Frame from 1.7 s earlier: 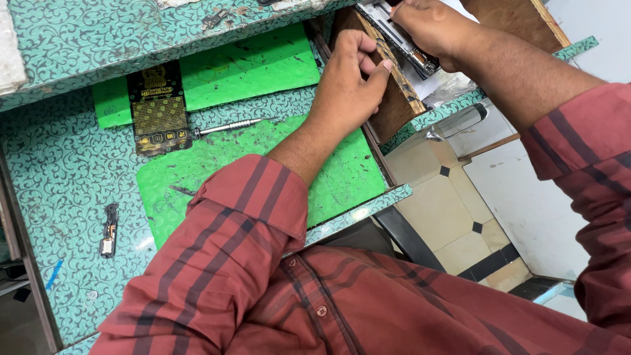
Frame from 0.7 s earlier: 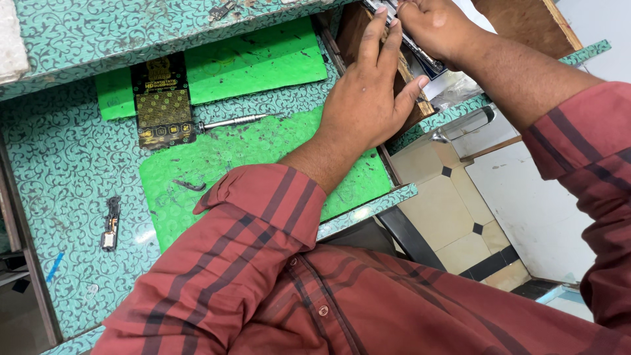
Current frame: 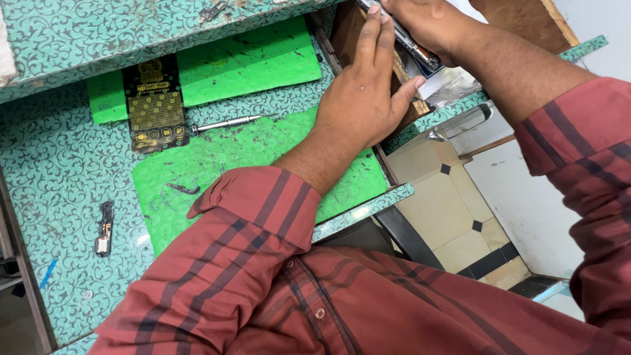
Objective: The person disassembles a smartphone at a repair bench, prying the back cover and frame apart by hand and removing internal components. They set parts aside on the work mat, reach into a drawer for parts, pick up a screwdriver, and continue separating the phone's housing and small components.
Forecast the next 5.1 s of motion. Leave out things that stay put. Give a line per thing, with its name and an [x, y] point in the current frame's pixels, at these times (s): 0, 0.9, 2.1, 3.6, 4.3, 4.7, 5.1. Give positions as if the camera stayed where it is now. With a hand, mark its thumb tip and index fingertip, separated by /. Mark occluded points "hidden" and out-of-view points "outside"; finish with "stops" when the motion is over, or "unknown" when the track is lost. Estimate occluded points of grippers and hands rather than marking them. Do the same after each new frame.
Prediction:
opened smartphone: [408, 39] [404, 38] [401, 42] [396, 45] [388, 18] [390, 24] [402, 41]
left hand: [420, 80]/[386, 12] [416, 81]/[382, 2] [413, 79]/[376, 8] [412, 79]/[377, 7] [427, 93]/[430, 26] [432, 102]/[426, 62] [424, 81]/[389, 10]
right hand: [388, 0]/[387, 25] [383, 20]/[385, 12] [372, 19]/[369, 5] [374, 21]/[379, 21] [369, 22]/[378, 18] [372, 24]/[372, 20] [373, 18]/[367, 17]

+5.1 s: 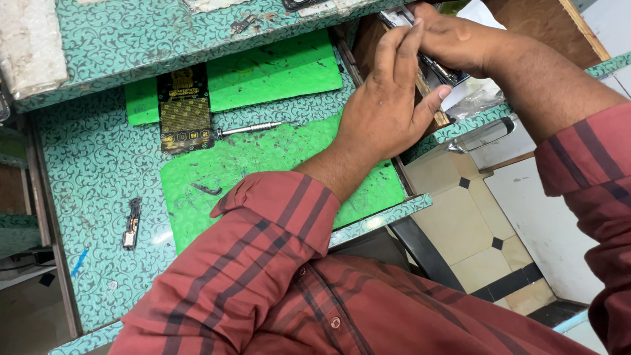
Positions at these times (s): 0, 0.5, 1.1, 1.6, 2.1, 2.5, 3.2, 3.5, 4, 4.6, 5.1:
opened smartphone: [426, 53] [430, 60] [431, 62] [432, 62] [435, 68] [436, 70] [440, 69] stops
left hand: [447, 93]/[415, 22] [453, 99]/[421, 21] [449, 99]/[417, 25] [446, 100]/[418, 28] [446, 100]/[420, 32] [446, 100]/[419, 37] [451, 98]/[420, 34] stops
right hand: [397, 30]/[391, 29] [398, 38]/[391, 43] [396, 39]/[391, 46] [394, 40]/[393, 53] [394, 38]/[406, 56] [394, 43]/[405, 62] [397, 42]/[407, 59] [400, 41]/[407, 59] [402, 46]/[414, 63] [402, 43]/[411, 60] [402, 45]/[415, 65]

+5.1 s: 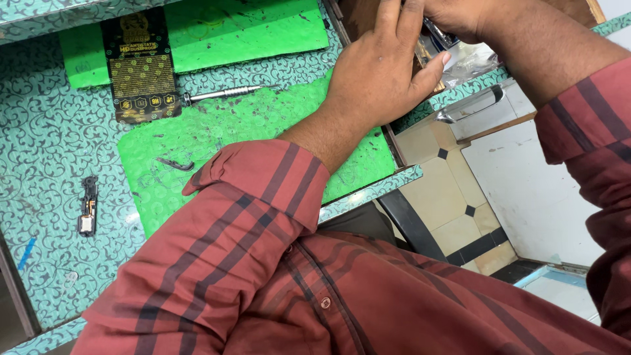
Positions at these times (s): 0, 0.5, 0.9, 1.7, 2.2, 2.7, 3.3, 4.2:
opened smartphone: [433, 30] [434, 31] [435, 31] [434, 31] outside [412, 8] [413, 13] [409, 13]
left hand: [443, 61]/outside [444, 60]/outside [444, 60]/outside [442, 60]/outside [444, 87]/[437, 6] [278, 139]/[268, 140] [317, 197]/[290, 196] [326, 213]/[301, 209]
right hand: outside/[402, 24] [393, 1]/[402, 28] [392, 0]/[401, 28] [390, 3]/[404, 28] outside outside outside outside

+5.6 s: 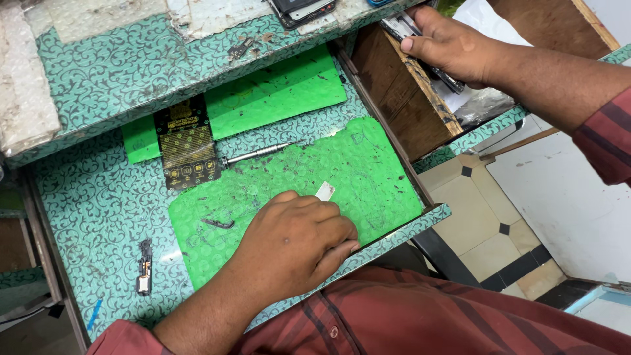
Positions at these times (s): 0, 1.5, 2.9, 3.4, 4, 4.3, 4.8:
left hand: [353, 247]/[343, 244] [235, 161]/[234, 159] [244, 148]/[224, 147] [244, 141]/[235, 123] [250, 145]/[248, 143] [259, 154]/[254, 150] [262, 154]/[256, 155]
right hand: [403, 47]/[396, 22] [402, 45]/[389, 34] stops

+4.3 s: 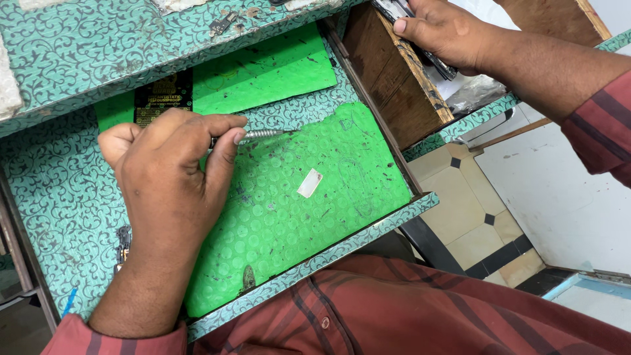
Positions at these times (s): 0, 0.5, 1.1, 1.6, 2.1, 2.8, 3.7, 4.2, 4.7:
silver precision screwdriver: [250, 135] [253, 138] [255, 141] [255, 141] [255, 140] [259, 140] [265, 144] [267, 145] [255, 131]
left hand: [242, 136]/[237, 131] [246, 136]/[239, 137] [249, 139]/[242, 140] [247, 138]/[239, 140] [248, 139]/[238, 139] [250, 143]/[242, 137] [256, 158]/[256, 148] [255, 158]/[255, 147] [238, 143]/[236, 136]
right hand: [397, 28]/[385, 20] [397, 27]/[386, 16] [400, 28]/[388, 19] [401, 28]/[401, 32] [402, 25]/[416, 38] [396, 26]/[402, 30] [396, 26]/[389, 27] [398, 27]/[387, 21] [398, 25]/outside

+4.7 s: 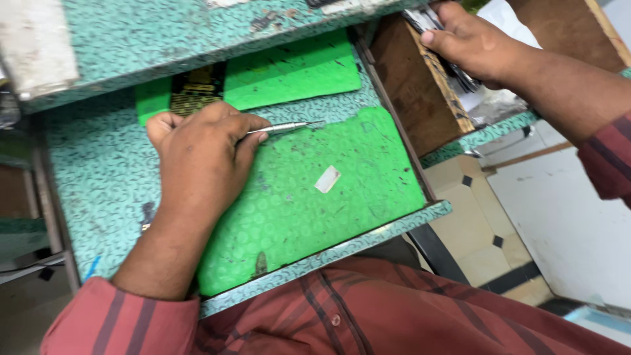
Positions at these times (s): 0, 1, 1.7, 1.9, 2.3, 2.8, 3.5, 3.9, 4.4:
opened smartphone: [442, 51] [442, 51] [444, 49] [457, 43] [517, 33] [451, 153] [353, 192] [345, 187] [319, 157]
silver precision screwdriver: [279, 127] [265, 124] [266, 123] [266, 121] [271, 121] [263, 139] hidden hidden hidden
left hand: [262, 137]/[261, 130] [248, 134]/[254, 127] [246, 130]/[254, 124] [247, 129]/[254, 124] [249, 127]/[255, 119] [303, 144]/[287, 69] [327, 200]/[320, 180] [331, 204]/[319, 188] [314, 166]/[301, 150]
right hand: [424, 38]/[415, 5] [424, 40]/[421, 7] [427, 37]/[425, 15] [435, 33]/[428, 19] [495, 40]/[510, 0] [482, 155]/[381, 126] [395, 218]/[328, 153] [395, 213]/[321, 155] [342, 178]/[320, 144]

